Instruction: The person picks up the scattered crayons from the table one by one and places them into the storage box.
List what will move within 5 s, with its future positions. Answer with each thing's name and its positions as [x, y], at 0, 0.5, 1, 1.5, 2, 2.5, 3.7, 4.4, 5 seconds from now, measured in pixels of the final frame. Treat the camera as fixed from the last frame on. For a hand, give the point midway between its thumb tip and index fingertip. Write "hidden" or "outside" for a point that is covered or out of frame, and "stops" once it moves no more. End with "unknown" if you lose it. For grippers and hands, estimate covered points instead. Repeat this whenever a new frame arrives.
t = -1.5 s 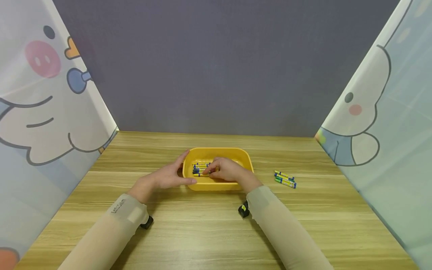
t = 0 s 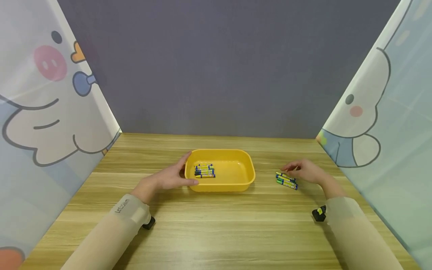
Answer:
yellow crayon with blue bands: [286, 175] [289, 175] [289, 172] [269, 160] [242, 159] [212, 166] [203, 176] stops
right hand: [287, 173] [293, 176] [295, 174] [276, 163] [248, 163] [216, 170] [205, 180] [205, 180] [221, 167]

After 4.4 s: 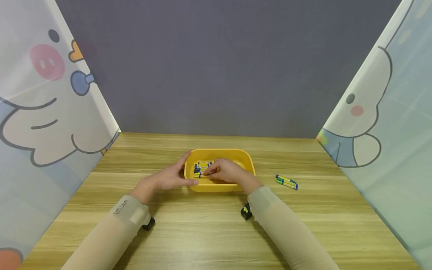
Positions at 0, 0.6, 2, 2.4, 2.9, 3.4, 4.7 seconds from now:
dark-tipped crayon in yellow wrapper: [286, 178] [286, 178] [286, 178] [289, 179] [294, 177] [274, 163] [206, 173]
right hand: [204, 180] [221, 167] [292, 177] [294, 179] [299, 180] [279, 167] [206, 176]

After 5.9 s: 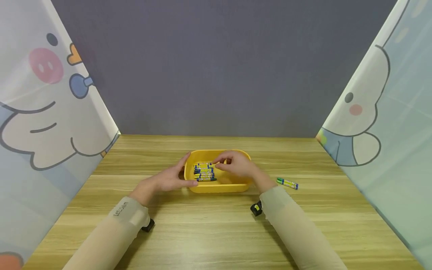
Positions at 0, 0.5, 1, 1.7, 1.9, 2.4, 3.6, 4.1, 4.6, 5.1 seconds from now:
dark green crayon in yellow wrapper: [288, 181] [288, 181] [288, 181] [295, 179] [289, 173] [252, 163] [206, 181] stops
right hand: [214, 168] [273, 171] [292, 182] [302, 182] [295, 176] [258, 166] [208, 183] [207, 185] [207, 184] [218, 169]

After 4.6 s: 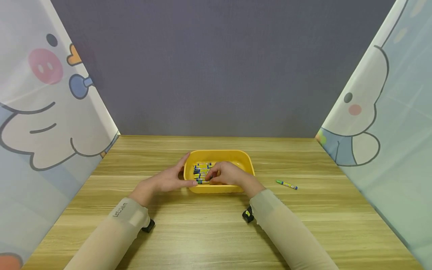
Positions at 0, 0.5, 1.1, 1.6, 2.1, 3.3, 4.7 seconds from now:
light green crayon in yellow wrapper: [287, 184] [287, 184] [287, 184] [287, 184] [286, 183] [226, 155] [218, 167]
right hand: [206, 184] [218, 169] [267, 175] [291, 189] [292, 188] [229, 157] [223, 169]

